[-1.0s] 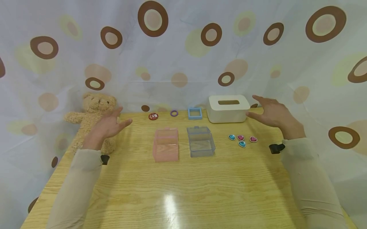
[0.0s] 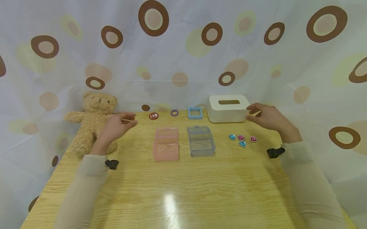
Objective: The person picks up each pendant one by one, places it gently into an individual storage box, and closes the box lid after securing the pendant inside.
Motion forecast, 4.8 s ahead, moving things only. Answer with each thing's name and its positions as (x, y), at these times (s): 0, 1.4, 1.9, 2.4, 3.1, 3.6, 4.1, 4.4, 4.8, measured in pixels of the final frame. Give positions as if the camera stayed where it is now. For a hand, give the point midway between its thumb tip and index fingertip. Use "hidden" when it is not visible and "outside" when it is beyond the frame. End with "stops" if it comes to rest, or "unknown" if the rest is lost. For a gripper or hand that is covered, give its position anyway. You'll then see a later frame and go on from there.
blue heart pendant: (232, 137) (232, 137) (232, 137) (232, 137) (232, 137) (232, 137) (231, 134) (228, 133) (220, 132)
left hand: (144, 118) (182, 130) (193, 137) (197, 140) stops
right hand: (247, 113) (237, 126) (234, 130) (235, 132) (234, 136) (233, 137) (232, 134) (230, 133) (223, 133)

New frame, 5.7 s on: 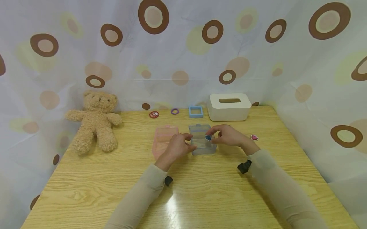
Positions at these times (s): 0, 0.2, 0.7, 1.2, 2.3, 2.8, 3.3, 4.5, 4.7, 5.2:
right hand: (211, 138) (209, 139) (208, 141) (208, 142) (220, 132) (234, 131) (244, 137) (243, 142) stops

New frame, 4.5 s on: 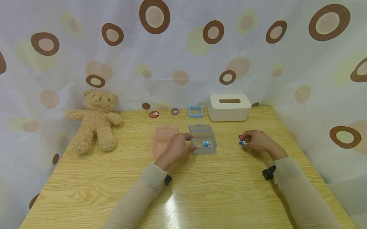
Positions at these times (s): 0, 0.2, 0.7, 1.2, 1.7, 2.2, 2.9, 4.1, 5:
blue heart pendant: (242, 142) (242, 143) (242, 143) (237, 138) (229, 134) (220, 133) (206, 138) (201, 149) (201, 149)
left hand: (199, 141) (199, 141) (199, 141) (199, 141) (199, 141) (199, 141) (199, 140) (199, 141) (188, 136)
right hand: (243, 143) (243, 143) (242, 143) (238, 137) (231, 134) (221, 134) (209, 138) (208, 141) (219, 129)

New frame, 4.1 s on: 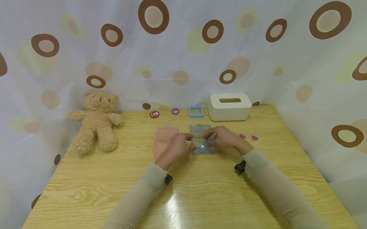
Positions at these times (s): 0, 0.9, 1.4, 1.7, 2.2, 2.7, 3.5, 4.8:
pink heart pendant: (242, 136) (242, 136) (242, 136) (242, 136) (242, 136) (242, 136) (242, 135) (229, 127)
left hand: (199, 141) (188, 136) (177, 136) (170, 136) (162, 137) (162, 141) stops
right hand: (208, 141) (220, 129) (227, 127) (232, 127) (238, 129) (242, 130) (242, 135) (230, 128)

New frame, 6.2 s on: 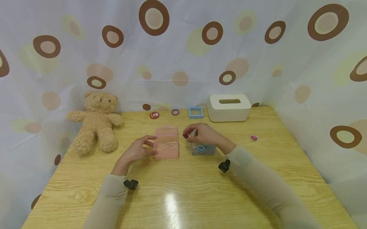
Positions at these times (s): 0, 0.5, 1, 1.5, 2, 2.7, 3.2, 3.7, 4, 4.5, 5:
pink heart pendant: (185, 135) (174, 141) (170, 145) (169, 146) (169, 149) (172, 151) stops
right hand: (189, 136) (178, 142) (175, 146) (174, 147) (174, 147) (176, 141) (185, 133) (202, 126) (211, 126) (224, 126) (238, 127)

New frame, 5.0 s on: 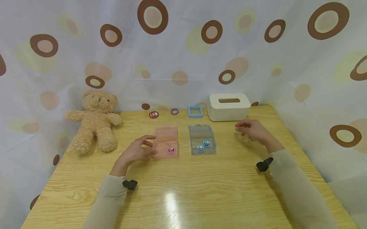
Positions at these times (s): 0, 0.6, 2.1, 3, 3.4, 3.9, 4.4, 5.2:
pink heart pendant: (253, 139) (253, 139) (253, 137) (252, 137) (247, 133) (236, 130) (222, 129) (196, 129)
right hand: (238, 126) (253, 130) (254, 137) (253, 137) (248, 134) (238, 130) (224, 130) (200, 131)

